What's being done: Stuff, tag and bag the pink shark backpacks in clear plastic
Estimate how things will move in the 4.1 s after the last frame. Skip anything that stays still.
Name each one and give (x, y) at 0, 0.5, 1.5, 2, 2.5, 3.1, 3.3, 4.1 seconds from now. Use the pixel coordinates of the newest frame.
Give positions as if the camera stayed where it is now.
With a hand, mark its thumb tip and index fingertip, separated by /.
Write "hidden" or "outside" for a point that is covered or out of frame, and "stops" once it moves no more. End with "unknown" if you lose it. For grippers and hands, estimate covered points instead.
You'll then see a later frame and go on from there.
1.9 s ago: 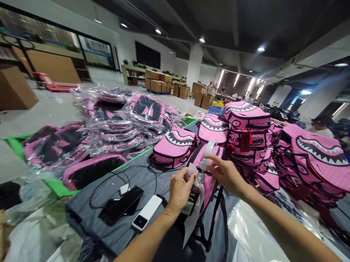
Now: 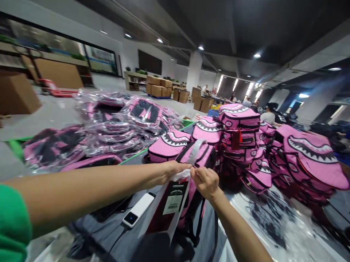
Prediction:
pink shark backpack: (196, 178) (192, 169) (195, 176) (197, 180) (194, 179) (188, 168) (189, 171) (190, 165)
hang tag in translucent sleeve: (172, 205) (181, 210) (174, 200) (170, 195) (175, 199) (179, 205) (181, 206) (181, 209)
right hand: (193, 171)/(191, 171) (196, 176)/(192, 172) outside outside outside (192, 171)/(192, 179) (193, 174)/(193, 180) (191, 180)/(196, 174)

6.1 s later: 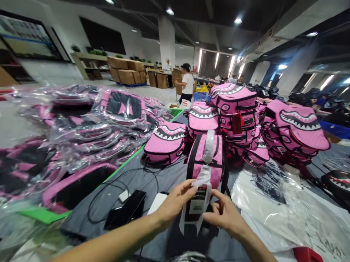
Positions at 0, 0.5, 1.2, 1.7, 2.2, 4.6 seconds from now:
pink shark backpack: (206, 167) (205, 170) (203, 178) (210, 181) (211, 198) (206, 162)
hang tag in translucent sleeve: (196, 205) (203, 200) (193, 199) (193, 199) hidden hidden
left hand: (201, 186)/(202, 187) (197, 226)/(189, 223) (215, 142)/(225, 143) (191, 217)/(206, 215) (204, 237)/(210, 232) (183, 147)/(184, 151)

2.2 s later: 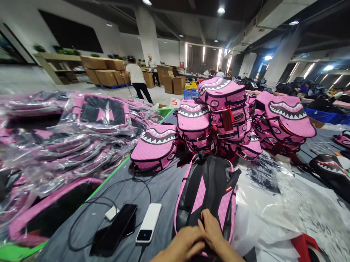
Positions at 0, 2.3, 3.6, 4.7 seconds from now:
pink shark backpack: (207, 200) (199, 163) (199, 182) (195, 166)
left hand: (201, 243)/(208, 237) (173, 150)/(175, 153) (192, 155)/(190, 150) (217, 168)/(220, 165)
right hand: (200, 222)/(200, 223) (178, 159)/(174, 152) (224, 157)/(224, 162) (220, 169)/(222, 170)

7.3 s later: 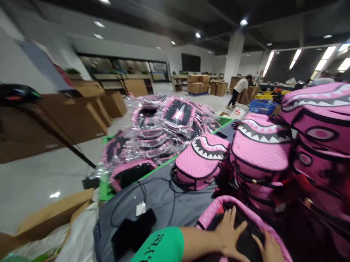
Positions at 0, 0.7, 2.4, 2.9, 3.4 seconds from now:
pink shark backpack: (243, 237) outside (236, 228) (229, 215) outside
left hand: outside/(243, 218) (244, 252)/(252, 237) (225, 256)/(235, 242) (224, 221)/(235, 212) outside/(231, 255)

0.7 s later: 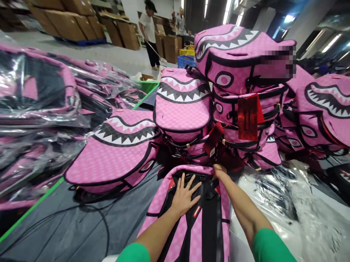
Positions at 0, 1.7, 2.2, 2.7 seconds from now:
pink shark backpack: (190, 218) (189, 185) (180, 181) (197, 206)
left hand: (198, 196)/(201, 183) (186, 209)/(190, 196) (178, 188)/(184, 176) (189, 232)/(188, 209)

